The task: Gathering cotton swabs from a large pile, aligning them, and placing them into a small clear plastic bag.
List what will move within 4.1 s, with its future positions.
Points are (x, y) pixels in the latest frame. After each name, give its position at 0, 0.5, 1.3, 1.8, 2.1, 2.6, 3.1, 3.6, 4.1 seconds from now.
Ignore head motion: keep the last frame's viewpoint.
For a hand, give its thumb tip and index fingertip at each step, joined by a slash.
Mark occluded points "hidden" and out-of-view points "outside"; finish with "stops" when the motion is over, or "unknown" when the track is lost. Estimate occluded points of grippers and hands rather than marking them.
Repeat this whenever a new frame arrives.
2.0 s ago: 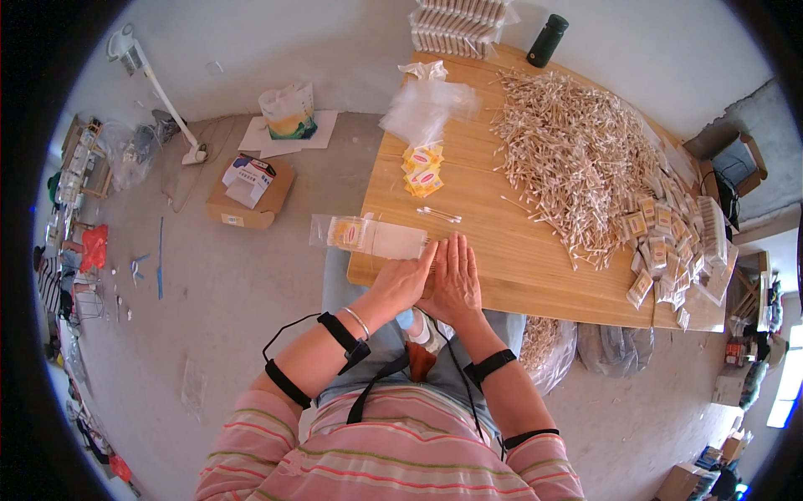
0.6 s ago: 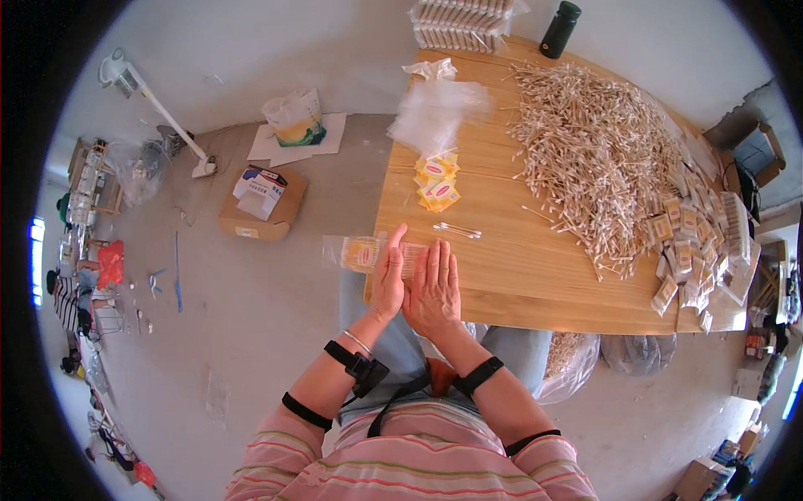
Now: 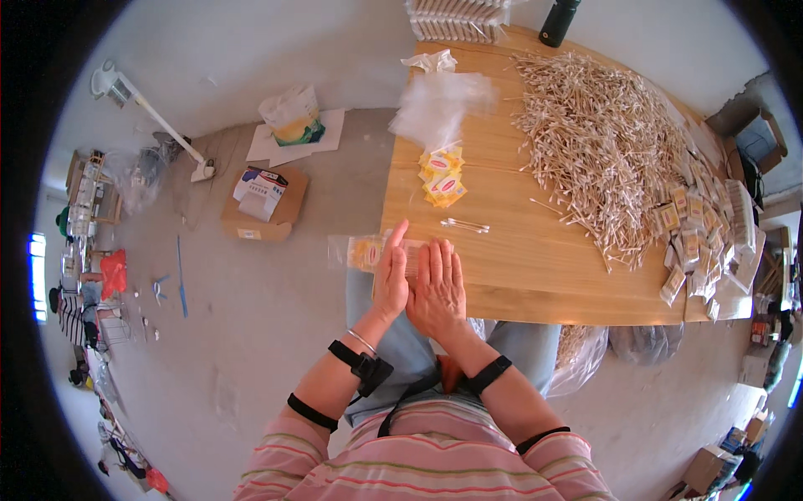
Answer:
small clear plastic bag with yellow label: (361, 252) (361, 252) (379, 256) (376, 255) (373, 254) (369, 254) (367, 254) stops
bunch of cotton swabs: (413, 258) (411, 256) (402, 256) (394, 254) (393, 254) (390, 255) (385, 255) (380, 254) hidden
left hand: (398, 247)/(403, 222) (399, 245)/(401, 224) (362, 239)/(357, 223) (351, 233)/(359, 219) (343, 233)/(362, 219) (346, 240)/(363, 219) unknown
right hand: (408, 284)/(429, 247) (405, 277)/(422, 240) (394, 283)/(418, 240) (383, 277)/(408, 235) (391, 267)/(416, 227) (404, 245)/(415, 213) unknown

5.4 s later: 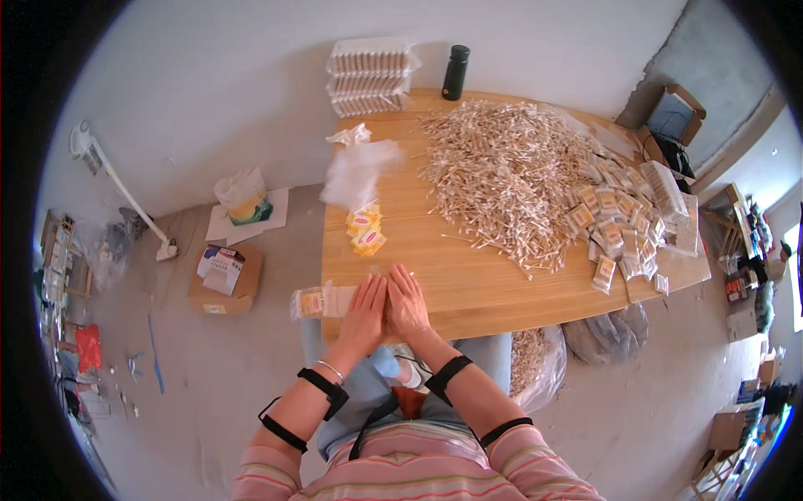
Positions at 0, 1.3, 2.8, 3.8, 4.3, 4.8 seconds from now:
left hand: (384, 310)/(378, 278) (402, 309)/(405, 302) (410, 309)/(403, 286) (407, 304)/(405, 295) (411, 305)/(408, 296) (408, 303)/(395, 273)
right hand: (387, 298)/(387, 274) (452, 268)/(452, 255) (421, 250)/(413, 244) (435, 258)/(434, 252) (426, 270)/(421, 262) (424, 278)/(416, 269)

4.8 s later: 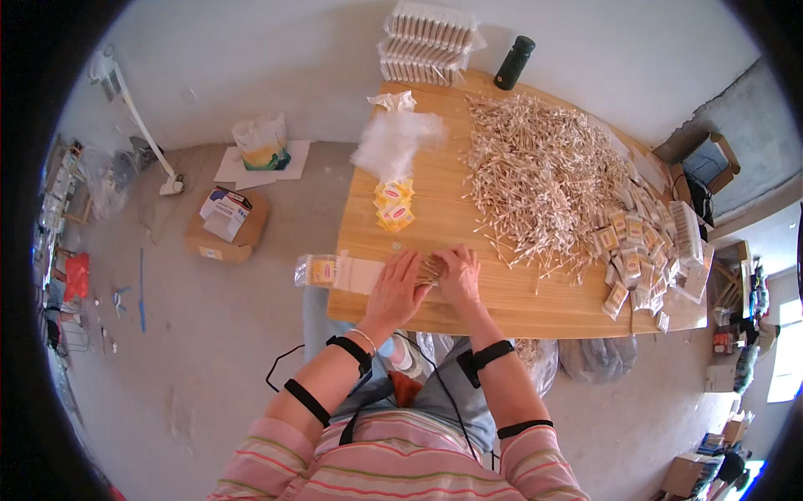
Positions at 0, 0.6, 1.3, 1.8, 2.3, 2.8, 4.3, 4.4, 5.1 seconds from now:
bunch of cotton swabs: (429, 272) (442, 276) (433, 275) (440, 272) (411, 278) (408, 273) (412, 275) (413, 276) (431, 272)
left hand: (425, 287)/(418, 254) (430, 295)/(428, 265) (419, 296)/(419, 268) (435, 287)/(429, 246) (397, 271)/(389, 246) (392, 266)/(388, 245) (393, 255)/(400, 237) (400, 257)/(403, 238) (433, 268)/(412, 235)
right hand: (444, 264)/(438, 253) (472, 266)/(473, 252) (456, 261)/(457, 243) (459, 264)/(458, 248) (412, 295)/(425, 260) (402, 288)/(420, 250) (403, 296)/(425, 258) (405, 290)/(425, 255) (464, 261)/(469, 243)

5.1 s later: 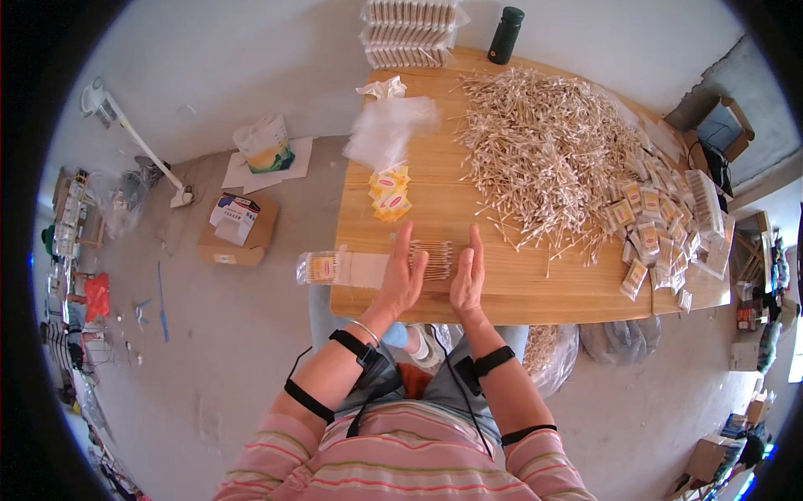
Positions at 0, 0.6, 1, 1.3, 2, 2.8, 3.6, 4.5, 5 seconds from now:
left hand: (434, 257)/(411, 224) (393, 240)/(398, 219) (401, 244)/(407, 223) (390, 246)/(399, 223) (387, 248)/(398, 227) (386, 247)/(397, 227) (395, 247)/(403, 227) (401, 240)/(408, 219) (402, 234)/(408, 213)
right hand: (467, 248)/(472, 227) (432, 244)/(430, 230) (438, 244)/(439, 224) (414, 288)/(428, 248) (412, 313)/(423, 270) (411, 301)/(425, 257) (420, 270)/(441, 230) (450, 235)/(447, 219) (455, 233)/(447, 218)

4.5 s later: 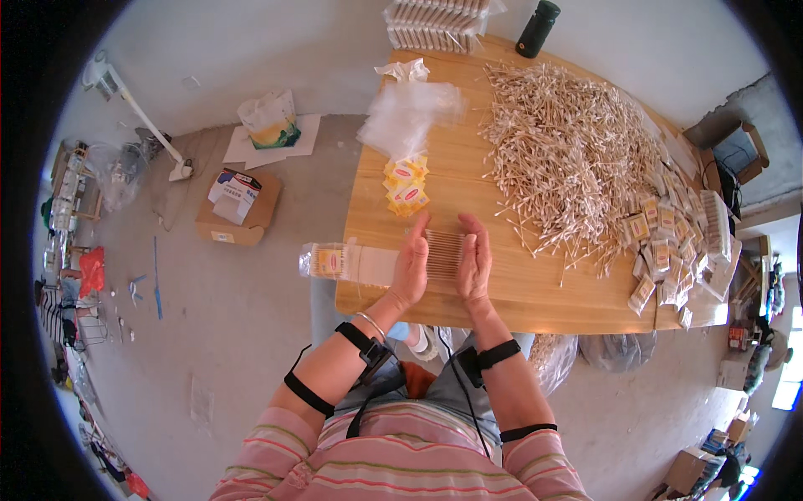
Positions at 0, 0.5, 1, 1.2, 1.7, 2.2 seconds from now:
left hand: (419, 238)/(425, 214) (421, 231)/(426, 207) (407, 238)/(417, 214) (390, 242)/(392, 216) (406, 270)/(403, 241) (428, 286)/(416, 244)
right hand: (469, 235)/(466, 217) (475, 233)/(467, 215) (487, 243)/(480, 221) (454, 264)/(479, 226) (455, 275)/(472, 241) (453, 272)/(453, 266)

